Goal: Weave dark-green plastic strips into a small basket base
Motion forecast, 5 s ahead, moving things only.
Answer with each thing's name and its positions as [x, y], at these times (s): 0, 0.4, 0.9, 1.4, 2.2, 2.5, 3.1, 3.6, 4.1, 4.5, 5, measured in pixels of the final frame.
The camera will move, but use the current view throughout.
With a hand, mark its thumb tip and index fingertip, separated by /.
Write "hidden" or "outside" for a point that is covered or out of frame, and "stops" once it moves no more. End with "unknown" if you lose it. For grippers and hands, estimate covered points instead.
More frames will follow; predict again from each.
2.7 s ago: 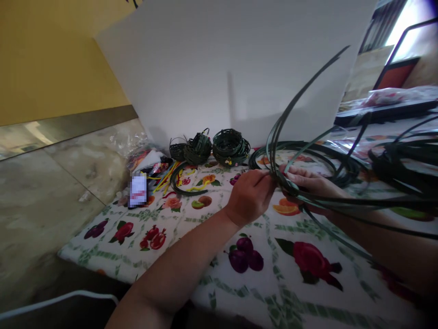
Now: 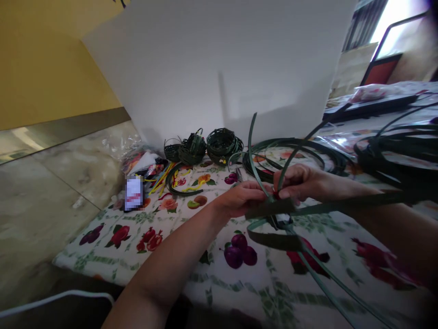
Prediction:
dark-green woven strip basket base: [278, 210] [281, 184] [272, 185] [275, 200] [270, 203] [268, 202] [267, 203] [264, 198] [262, 197] [263, 194] [268, 193]
left hand: [275, 198]/[270, 196] [276, 182]/[272, 174] [266, 181]/[267, 186] [280, 189]/[271, 188] [273, 195]/[270, 186] [273, 200]/[266, 187] [264, 188]/[262, 185] [260, 182]/[259, 180] [259, 179]/[258, 180] [255, 178]/[255, 177] [268, 187]/[262, 182]
right hand: [280, 196]/[281, 196] [286, 168]/[295, 176] [274, 173]/[284, 182] [279, 185]/[285, 191] [272, 191]/[279, 194] [268, 184]/[282, 191] [277, 160]/[291, 172] [282, 153]/[287, 163] unknown

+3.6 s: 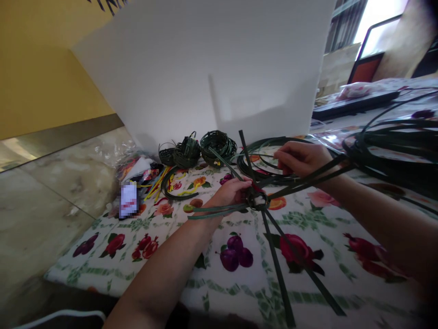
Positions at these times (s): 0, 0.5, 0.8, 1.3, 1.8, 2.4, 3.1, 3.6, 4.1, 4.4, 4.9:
dark-green woven strip basket base: [257, 198] [256, 198] [256, 194] [261, 193] [261, 186] [254, 180] [249, 180] [245, 179] [247, 178] [257, 179] [258, 185]
left hand: [253, 182]/[252, 181] [251, 180]/[251, 180] [248, 179]/[248, 178] [259, 188]/[254, 183] [262, 179]/[253, 179] [255, 174]/[248, 171] [250, 174]/[247, 172] [246, 171]/[242, 171] [246, 169]/[242, 174] [251, 182]/[246, 176] [263, 182]/[257, 181]

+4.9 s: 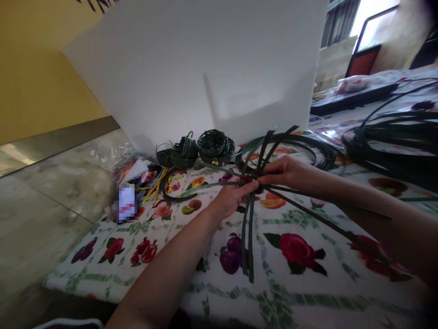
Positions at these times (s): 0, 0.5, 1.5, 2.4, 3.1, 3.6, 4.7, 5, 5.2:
dark-green woven strip basket base: [256, 185] [253, 186] [247, 184] [244, 184] [242, 184] [243, 184] [236, 180] [236, 184] [241, 184]
left hand: [261, 182]/[255, 180] [264, 183]/[259, 183] [255, 177]/[253, 175] [252, 175]/[249, 175] [256, 175]/[250, 174] [258, 180]/[253, 177] [242, 171]/[240, 170] [247, 171]/[243, 174] [251, 174]/[248, 176]

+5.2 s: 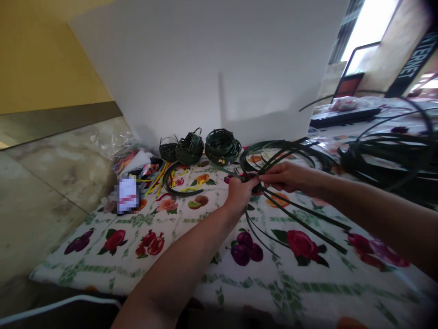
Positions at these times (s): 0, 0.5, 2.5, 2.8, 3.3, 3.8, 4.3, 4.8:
dark-green woven strip basket base: [255, 183] [261, 184] [266, 188] [266, 186] [269, 182] [266, 185] [263, 186] [267, 189]
left hand: [268, 173]/[261, 175] [274, 176]/[267, 177] [274, 181]/[271, 181] [267, 179]/[263, 178] [275, 176]/[265, 177] [271, 178]/[262, 180] [267, 180]/[263, 183] [269, 180]/[269, 185]
right hand: [253, 180]/[270, 186] [264, 177]/[274, 186] [268, 182]/[273, 194] [272, 181]/[276, 193] [278, 176]/[277, 189] [272, 183]/[273, 193] [267, 182]/[269, 194] [267, 183]/[274, 198]

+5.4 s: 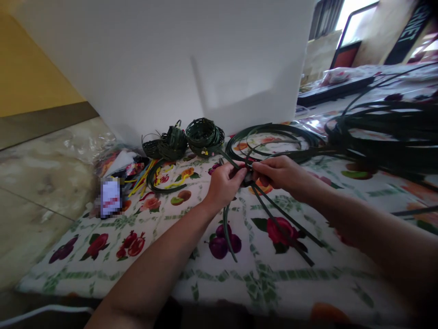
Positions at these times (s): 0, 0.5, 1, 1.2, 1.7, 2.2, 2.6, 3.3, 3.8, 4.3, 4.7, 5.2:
left hand: [247, 169]/[249, 168] [246, 168]/[246, 169] [249, 170]/[251, 171] [251, 172]/[251, 174] [248, 170]/[248, 171] [251, 172]/[251, 173] [250, 174]/[250, 177] [246, 171]/[246, 168] [241, 164]/[237, 162] [243, 163]/[235, 162] [249, 166]/[242, 164] [248, 166]/[242, 165]
right hand: [244, 164]/[256, 182] [243, 168]/[257, 177] [245, 169]/[248, 160] [245, 170]/[244, 159] [247, 169]/[243, 166] [247, 171]/[247, 171] [247, 172]/[241, 171] [248, 171]/[244, 153] [250, 166]/[263, 164] [253, 164]/[253, 149] [254, 173]/[246, 163] [254, 163]/[270, 176]

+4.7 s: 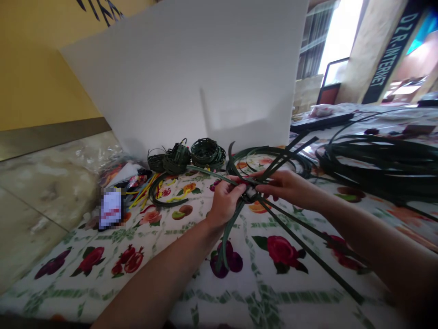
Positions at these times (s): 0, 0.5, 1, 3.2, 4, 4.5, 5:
dark-green woven strip basket base: [250, 192] [250, 190] [251, 187] [254, 202] [263, 213] [261, 208] [264, 213]
left hand: [250, 184]/[243, 182] [249, 184]/[243, 182] [248, 179]/[241, 179] [259, 194]/[245, 195] [269, 203]/[256, 198] [265, 200]/[255, 196] [270, 202]/[256, 199]
right hand: [254, 190]/[247, 181] [254, 182]/[269, 194] [255, 181]/[268, 192] [275, 180]/[279, 191] [252, 193]/[260, 196] [260, 192]/[268, 194] [251, 191]/[262, 193]

